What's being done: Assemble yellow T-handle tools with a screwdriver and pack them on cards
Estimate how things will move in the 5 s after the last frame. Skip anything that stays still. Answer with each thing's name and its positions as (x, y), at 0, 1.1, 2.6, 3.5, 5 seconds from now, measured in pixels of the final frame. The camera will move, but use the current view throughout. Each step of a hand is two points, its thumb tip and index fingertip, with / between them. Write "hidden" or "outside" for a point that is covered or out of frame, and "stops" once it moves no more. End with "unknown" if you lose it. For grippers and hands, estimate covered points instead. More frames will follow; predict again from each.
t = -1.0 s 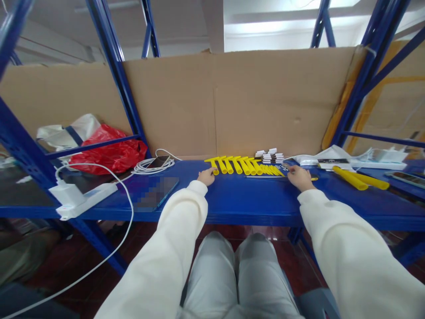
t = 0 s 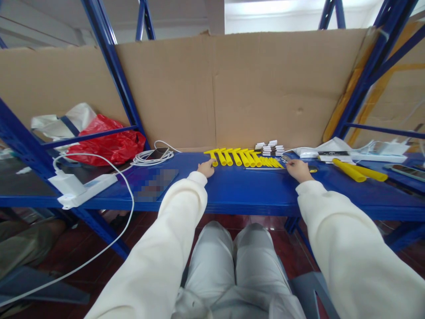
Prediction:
yellow T-handle tool: (213, 158) (213, 158) (209, 155) (237, 158) (236, 164)
left hand: (210, 168)/(216, 161) (211, 168)/(217, 161) (206, 162)/(206, 158) (228, 163)/(223, 158) (233, 170)/(239, 164)
right hand: (287, 165)/(283, 166) (286, 164)/(282, 166) (287, 164)/(282, 166) (258, 149)/(256, 149) (244, 166)/(245, 163)

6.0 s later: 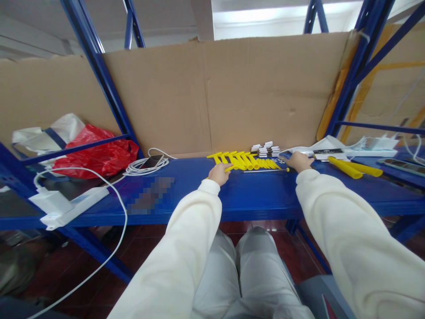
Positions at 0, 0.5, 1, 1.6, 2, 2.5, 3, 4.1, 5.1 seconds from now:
flat metal blade: hidden hidden hidden (285, 160) (251, 141) (237, 164) (241, 165) (242, 167) (248, 169)
left hand: (228, 172)/(233, 165) (229, 172)/(233, 165) (229, 172)/(233, 165) (228, 172)/(232, 165) (228, 172)/(232, 165) (228, 172)/(232, 165) (228, 173)/(233, 165) (232, 173)/(241, 167) (236, 175)/(246, 170)
right hand: (280, 158)/(288, 159) (281, 157)/(292, 161) (281, 156)/(291, 161) (287, 159)/(292, 159) (258, 146)/(259, 149) (242, 165)/(249, 167) (241, 170)/(247, 169) (240, 167)/(246, 169) (243, 164)/(247, 167)

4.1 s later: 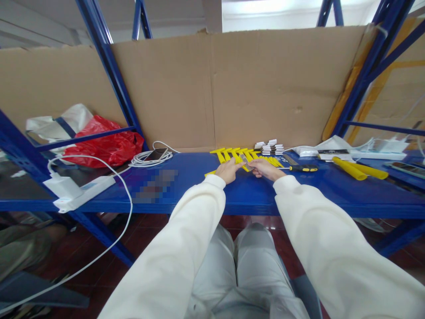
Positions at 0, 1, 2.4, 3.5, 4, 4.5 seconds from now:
yellow clamp plate: hidden hidden hidden (255, 156) (250, 161) (246, 166)
right hand: (243, 163)/(249, 165) (246, 161)/(250, 164) (282, 164)/(283, 162) (255, 151)/(258, 151) (242, 155)/(249, 157) (238, 162)/(248, 165)

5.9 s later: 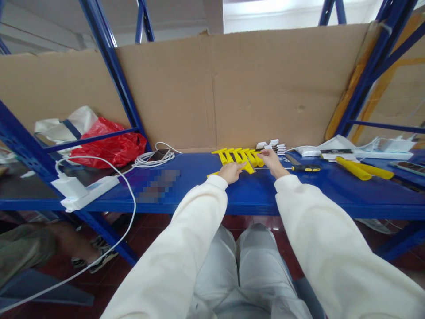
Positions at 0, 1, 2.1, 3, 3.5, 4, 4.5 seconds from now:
right hand: (256, 154)/(259, 152) (279, 160)/(278, 159) unknown

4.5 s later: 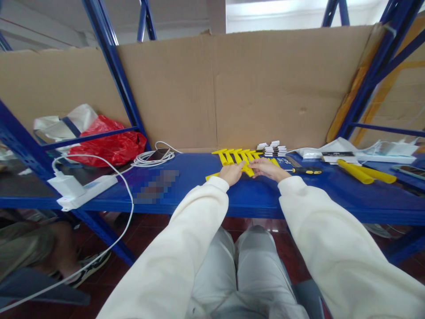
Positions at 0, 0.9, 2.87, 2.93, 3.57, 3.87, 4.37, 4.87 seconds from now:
yellow T-handle tool: (243, 169) (240, 169) (241, 168) (241, 169) (240, 164) (241, 151) (231, 179) (231, 181)
yellow clamp plate: (248, 170) (249, 168) (250, 168) (250, 169) (249, 160) (244, 145) hidden hidden
small metal screw: hidden hidden hidden hidden (270, 153) (257, 149) (250, 160) (249, 162)
left hand: (239, 171)/(244, 162) (239, 172)/(245, 162) (240, 172)/(246, 162) (240, 172)/(246, 162) (241, 166)/(245, 156) (243, 155)/(245, 149) (242, 166)/(240, 163) (243, 168)/(241, 164)
right hand: (242, 167)/(248, 166) (289, 165)/(286, 163) (281, 165)/(280, 165) (282, 166)/(281, 165) (269, 154)/(267, 152) (253, 149)/(257, 147) (245, 160)/(252, 157) (246, 162)/(252, 158)

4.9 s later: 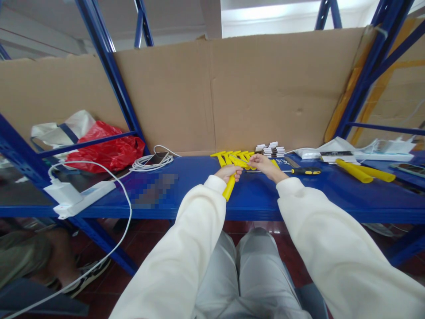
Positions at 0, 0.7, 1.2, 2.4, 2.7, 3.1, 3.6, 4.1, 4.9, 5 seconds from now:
black and yellow screwdriver: (305, 171) (305, 171) (305, 171) (303, 170) (302, 170) (303, 144) (304, 153) stops

